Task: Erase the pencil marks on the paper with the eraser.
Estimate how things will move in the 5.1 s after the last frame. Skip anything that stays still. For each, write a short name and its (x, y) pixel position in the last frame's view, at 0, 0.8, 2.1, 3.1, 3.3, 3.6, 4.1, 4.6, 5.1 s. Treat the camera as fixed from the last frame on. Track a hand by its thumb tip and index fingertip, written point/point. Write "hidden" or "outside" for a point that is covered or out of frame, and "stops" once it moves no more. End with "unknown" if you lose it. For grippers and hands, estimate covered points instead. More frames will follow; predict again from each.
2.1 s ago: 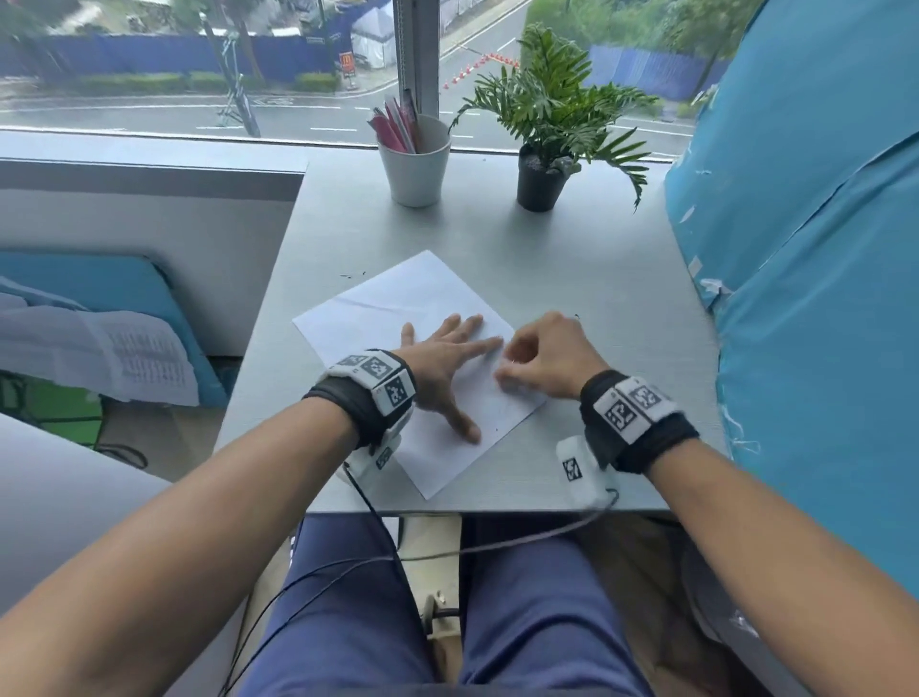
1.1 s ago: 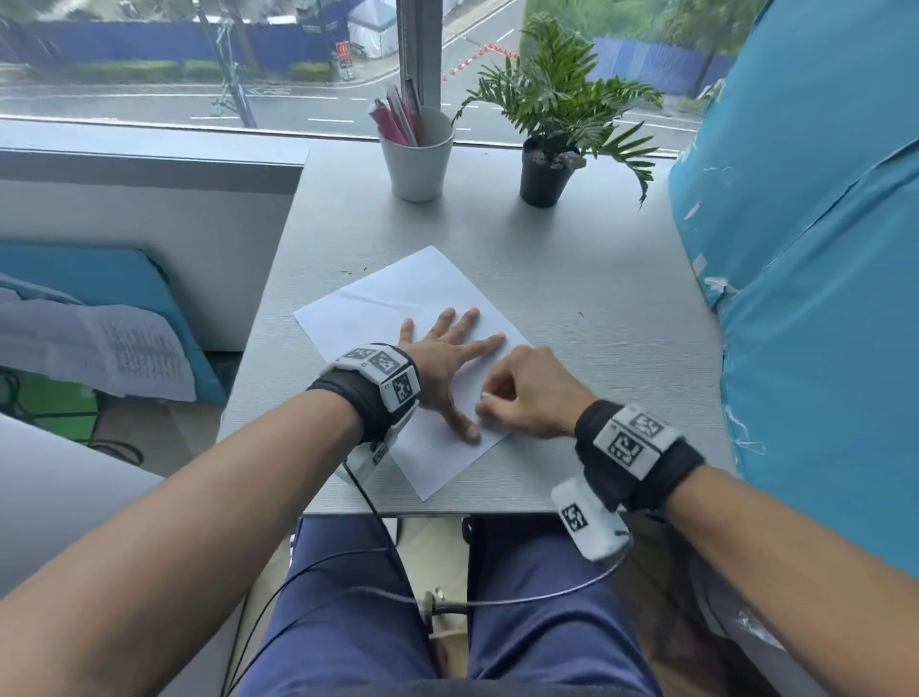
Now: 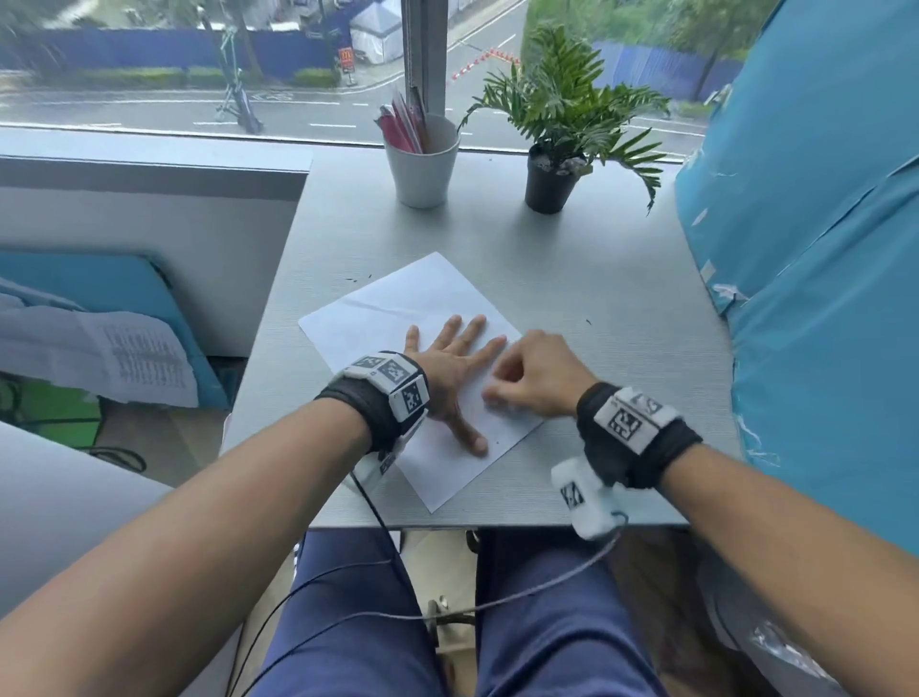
small white eraser: hidden hidden hidden (471, 405) hidden hidden hidden hidden (498, 342)
left hand: (484, 456)/(498, 333) (485, 457)/(496, 331) (484, 460)/(487, 344) (483, 464)/(488, 350) (483, 464)/(490, 349) (482, 469)/(492, 355) (482, 470)/(493, 353) (480, 439)/(480, 361) (441, 427)/(438, 340)
right hand: (489, 390)/(509, 398) (482, 388)/(496, 395) (475, 396)/(493, 398) (472, 411)/(486, 413) (490, 379)/(501, 379) (482, 400)/(490, 398) (493, 385)/(502, 380) (498, 356)/(503, 354) (499, 353)/(505, 354)

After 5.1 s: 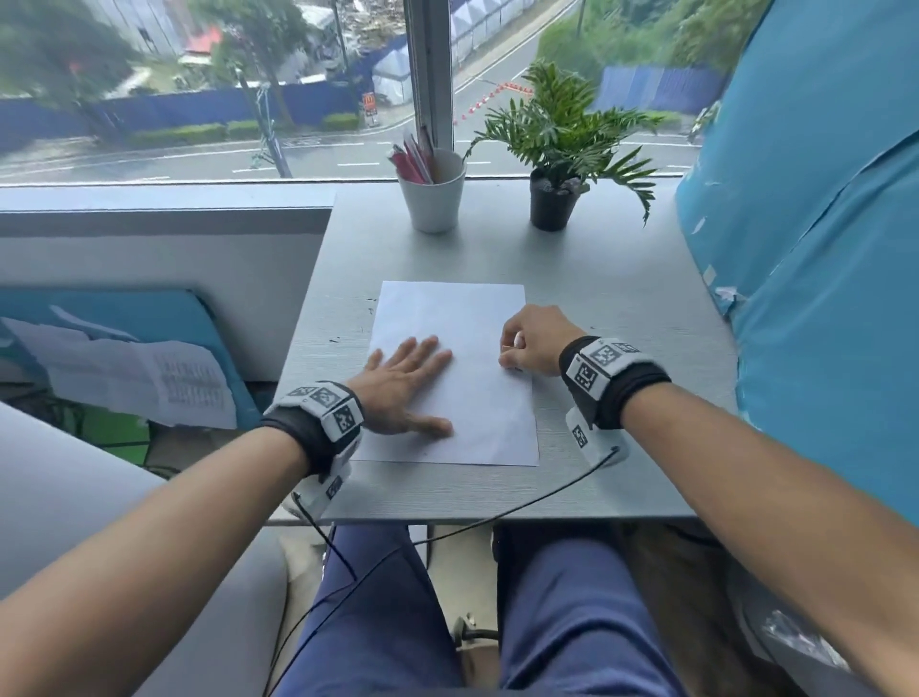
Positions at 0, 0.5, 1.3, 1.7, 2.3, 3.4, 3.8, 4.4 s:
white paper sheet: (449, 369) (444, 354) (464, 345) (466, 342) stops
small white eraser: (505, 349) (510, 358) (519, 373) (519, 373) (520, 375) (538, 363) hidden hidden
left hand: (453, 428)/(449, 350) (458, 451)/(473, 393) (480, 456)/(500, 364) (479, 459)/(509, 365) (481, 458)/(510, 358) (479, 462)/(512, 355) (504, 444)/(525, 360) (498, 454)/(529, 355)
right hand: (506, 359)/(512, 360) (497, 376)/(501, 378) (516, 381)/(520, 378) (494, 391)/(502, 393) (511, 384)/(525, 392) (534, 369)/(543, 372) (510, 395)/(513, 398) (531, 389)/(546, 399)

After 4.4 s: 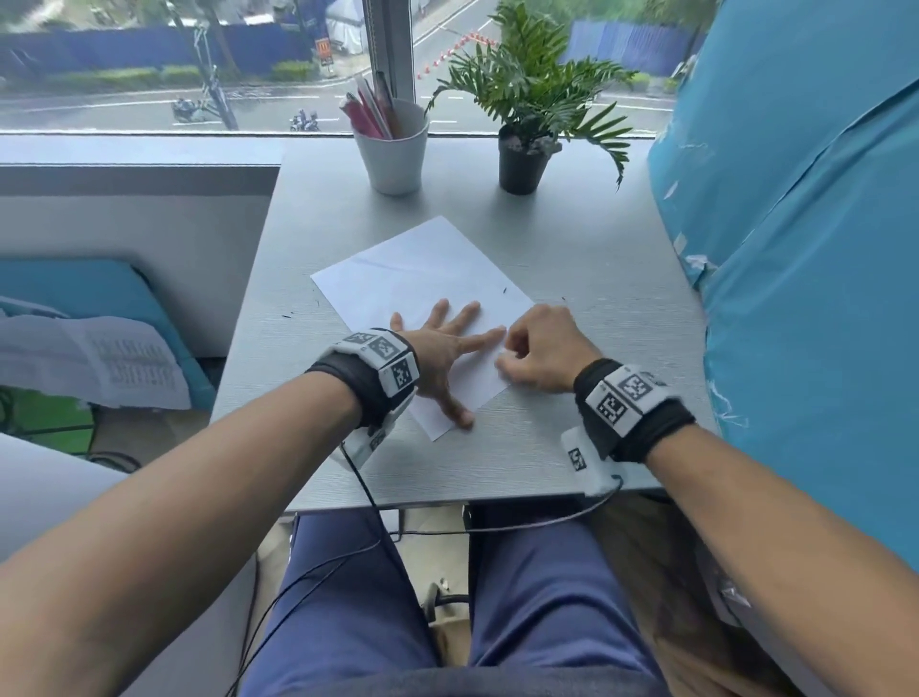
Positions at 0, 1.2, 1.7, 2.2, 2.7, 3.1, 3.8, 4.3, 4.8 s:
white paper sheet: (437, 313) (437, 313) (437, 313) (426, 322) (426, 323) (426, 323) (426, 323) (418, 328) (418, 331)
small white eraser: hidden hidden hidden (514, 347) (525, 341) (523, 345) (539, 329) hidden hidden
left hand: (468, 432)/(499, 328) (467, 432)/(498, 328) (467, 436)/(498, 328) (479, 416)/(492, 344) (467, 420)/(507, 324) (467, 423)/(507, 324) (467, 423)/(509, 322) (476, 420)/(503, 325) (481, 418)/(505, 324)
right hand: (501, 364)/(517, 374) (490, 346)/(496, 353) (471, 375)/(480, 384) (510, 357)/(520, 356) (514, 348)/(526, 351) (512, 353)/(526, 359) (532, 333)/(545, 338) (474, 385)/(490, 391) (506, 357)/(522, 364)

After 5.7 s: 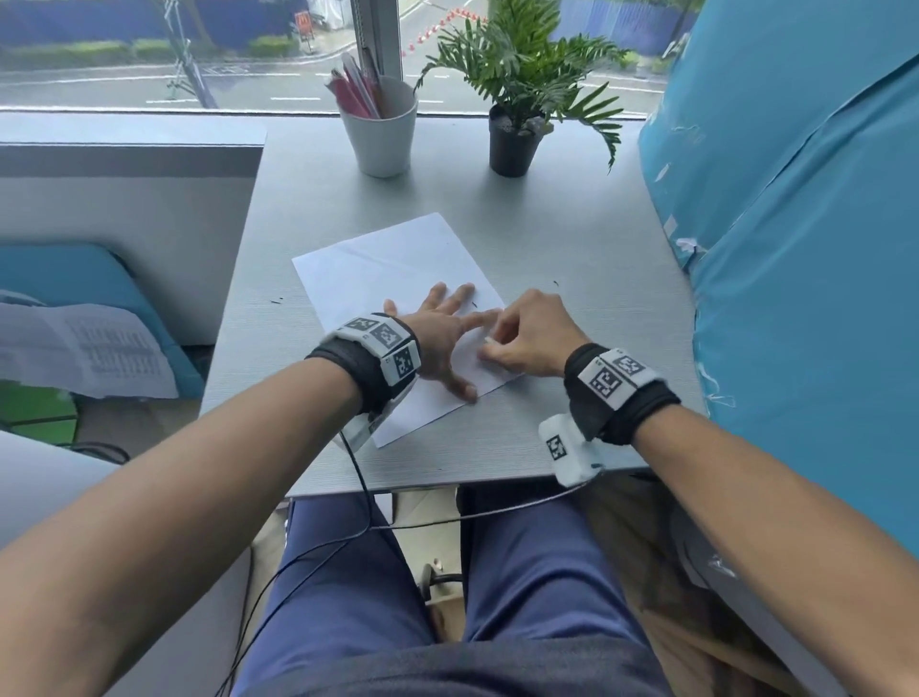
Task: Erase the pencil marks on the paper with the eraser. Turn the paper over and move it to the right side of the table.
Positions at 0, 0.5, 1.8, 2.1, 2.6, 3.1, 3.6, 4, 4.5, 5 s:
white paper sheet: (406, 316) (406, 316) (406, 316) (406, 316) (406, 316) (407, 329) (405, 341) (398, 328) (339, 196) (339, 152)
small white eraser: hidden hidden (521, 314) (518, 317) (512, 321) (507, 325) (501, 318) (499, 315) (490, 261) (476, 180)
left hand: (475, 404)/(497, 310) (473, 406)/(496, 311) (475, 405)/(488, 302) (478, 402)/(480, 299) (485, 403)/(473, 294) (468, 385)/(446, 306) (373, 288)/(332, 241) (344, 246)/(331, 237) (217, 162)/(207, 159) (195, 131)/(191, 125)
right hand: (485, 352)/(495, 355) (511, 319)/(524, 324) (511, 320)/(525, 325) (493, 325)/(508, 327) (501, 313)/(516, 319) (499, 336)/(509, 335) (492, 329)/(501, 326) (489, 325)/(498, 323) (454, 235)/(466, 228) (466, 184)/(476, 175)

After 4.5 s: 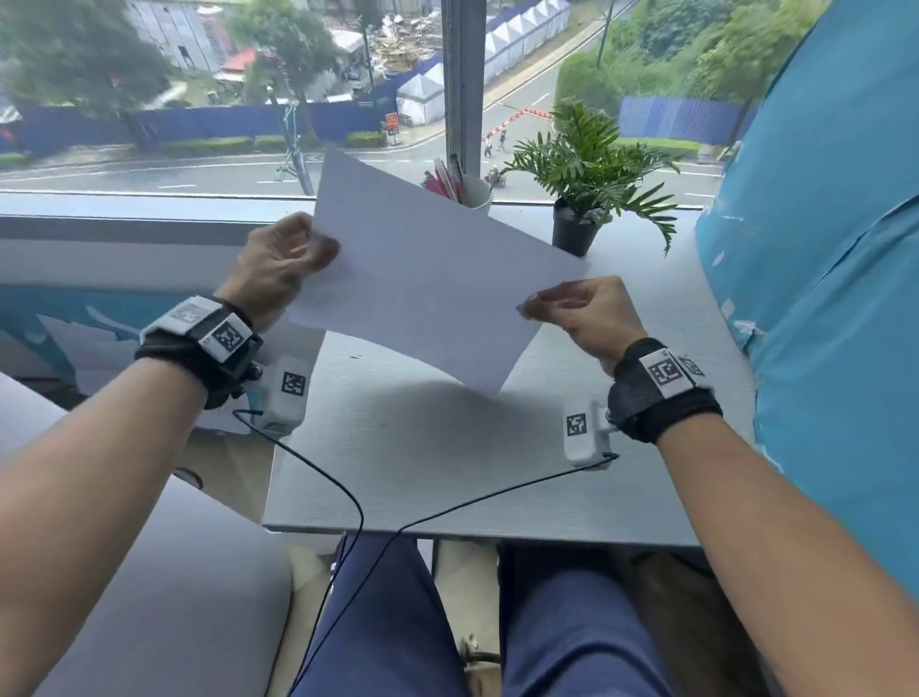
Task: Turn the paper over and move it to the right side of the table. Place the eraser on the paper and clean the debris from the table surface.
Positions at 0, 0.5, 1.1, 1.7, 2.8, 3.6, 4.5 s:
white paper sheet: (428, 273) (434, 240) (686, 178) (750, 210) (735, 268) (696, 348) (623, 361)
small white eraser: (550, 333) (540, 268) (667, 275) (798, 282) (772, 330) hidden hidden
left hand: (340, 246)/(333, 243) (329, 223)/(326, 219) (633, 451)/(648, 400) (602, 436)/(584, 363) (584, 485)/(600, 428) (510, 374)/(476, 324) (537, 389)/(519, 331)
right hand: (520, 308)/(530, 303) (534, 269)/(543, 261) (726, 221)/(729, 227) (789, 276)/(789, 278) (758, 325)/(760, 333) (684, 388)/(683, 396) (621, 387)/(632, 388)

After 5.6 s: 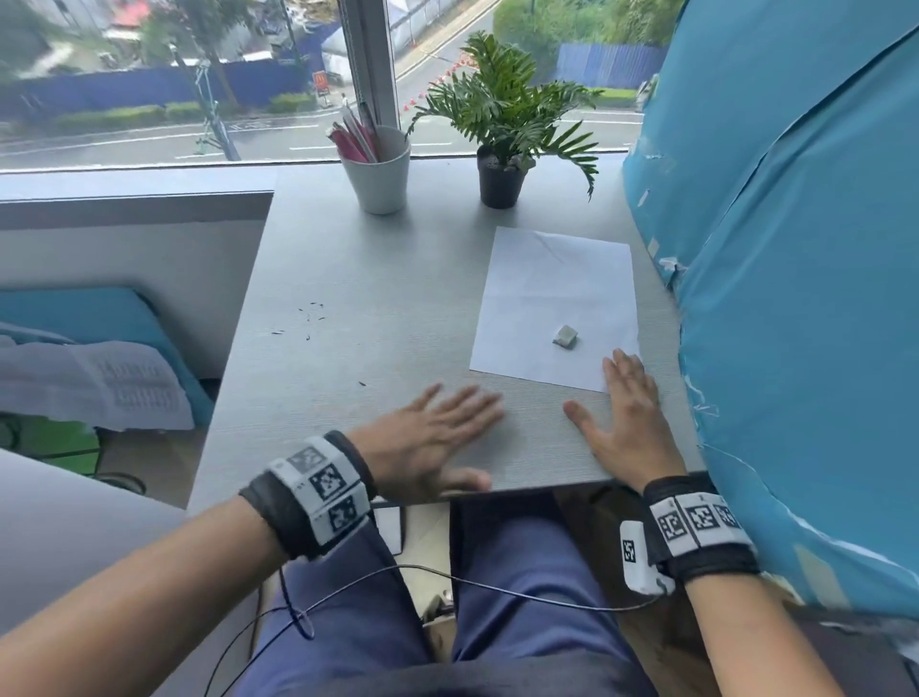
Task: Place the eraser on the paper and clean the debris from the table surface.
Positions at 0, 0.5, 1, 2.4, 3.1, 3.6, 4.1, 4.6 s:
left hand: (489, 481)/(503, 405) (440, 407)/(436, 335) (394, 381)/(384, 322) (337, 404)/(346, 324) (350, 453)/(356, 364) (336, 434)/(360, 364) (334, 400)/(352, 336) (319, 376)/(336, 321)
right hand: (567, 402)/(608, 356) (559, 403)/(581, 360) (567, 408)/(592, 377) (571, 405)/(596, 387) (570, 406)/(594, 388) (579, 407)/(597, 406) stops

